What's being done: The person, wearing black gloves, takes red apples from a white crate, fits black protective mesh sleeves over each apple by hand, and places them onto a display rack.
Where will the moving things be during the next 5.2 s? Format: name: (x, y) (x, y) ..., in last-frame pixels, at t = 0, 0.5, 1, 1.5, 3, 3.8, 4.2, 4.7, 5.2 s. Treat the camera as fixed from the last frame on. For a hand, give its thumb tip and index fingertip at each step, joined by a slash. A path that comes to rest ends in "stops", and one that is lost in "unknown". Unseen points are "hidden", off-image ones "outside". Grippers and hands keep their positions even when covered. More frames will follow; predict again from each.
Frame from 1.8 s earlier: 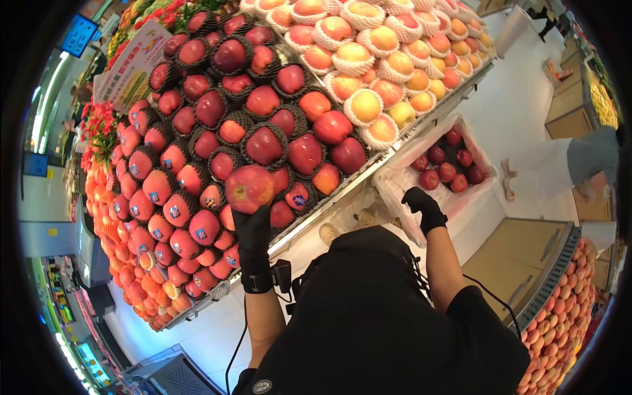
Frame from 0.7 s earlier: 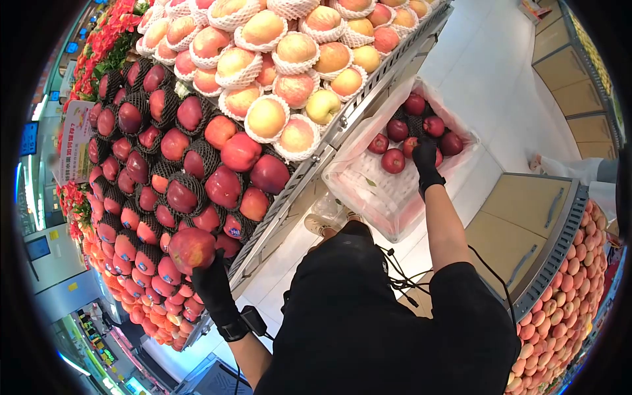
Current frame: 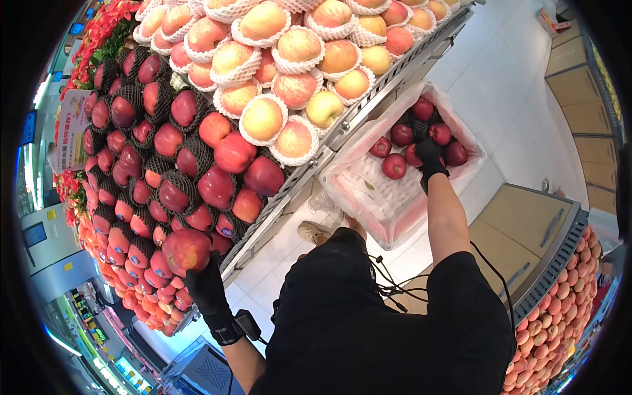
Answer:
large red apple: (187, 251) (189, 250) (186, 247) (178, 254) (143, 261) (137, 240) (130, 245) (119, 254) (120, 220)
black mesh sleeve: (421, 129) (422, 132) (427, 123) (415, 128) (154, 192) (135, 222) (140, 217) (110, 242) (138, 242)
left hand: (215, 253)/(205, 260) (197, 257)/(202, 253) (215, 252)/(204, 256) (198, 260)/(194, 255) (155, 271)/(143, 253) (148, 251)/(138, 233) (138, 255)/(131, 236) (126, 258)/(125, 237) (121, 248)/(120, 231)
right hand: (418, 143)/(418, 137) (420, 136)/(423, 133) (437, 125)/(436, 122) (432, 118)/(425, 112) (140, 178)/(144, 168) (131, 221)/(118, 203) (142, 216)/(132, 214) (131, 272)/(106, 243) (113, 222)/(119, 206)

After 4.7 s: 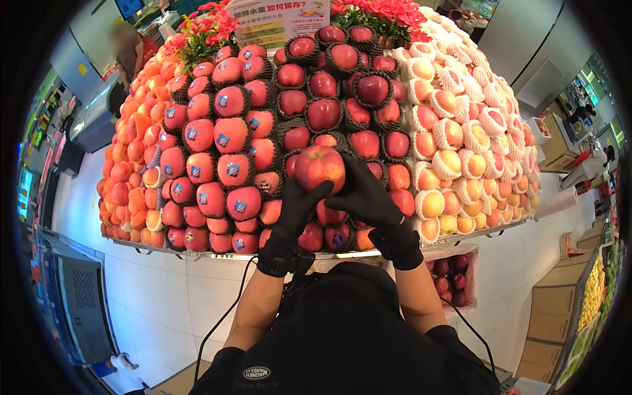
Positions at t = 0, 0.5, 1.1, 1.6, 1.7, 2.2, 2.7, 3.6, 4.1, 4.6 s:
large red apple: (319, 170) (354, 157) (373, 170) (354, 166) (354, 165) (354, 166) (360, 171) (361, 172) (356, 172) (342, 178)
black mesh sleeve: (343, 158) (337, 184) (327, 170) (330, 154) (330, 153) (330, 155) (338, 158) (338, 163) (331, 165) (332, 159)
left hand: (329, 183)/(321, 164) (319, 167)/(327, 155) (327, 176)/(323, 145) (333, 187)/(328, 141) (334, 188)/(327, 141) (326, 176)/(319, 145) (332, 176)/(328, 171) (329, 178)/(327, 165) (320, 179)/(321, 172) (340, 193)/(321, 158)
right hand: (330, 200)/(336, 152) (368, 156)/(355, 146) (392, 166)/(372, 152) (346, 190)/(366, 142) (343, 187)/(369, 140) (345, 186)/(371, 145) (344, 185)/(376, 148) (359, 192)/(373, 149) (343, 195)/(363, 147) (334, 204)/(361, 150)

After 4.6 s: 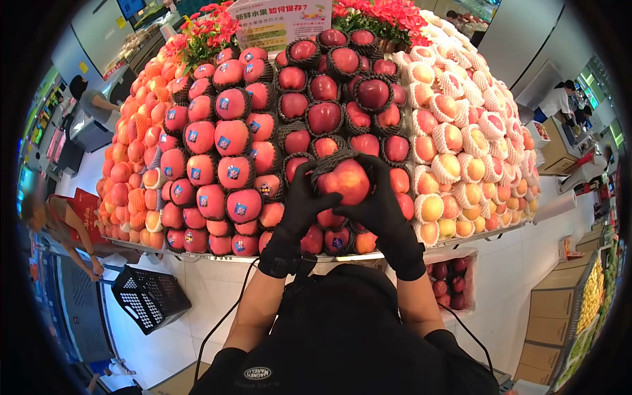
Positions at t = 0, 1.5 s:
large red apple: (343, 182) (326, 172)
left hand: (340, 197)/(322, 162) (330, 188)/(306, 155)
right hand: (334, 208)/(362, 155) (360, 178)/(362, 174)

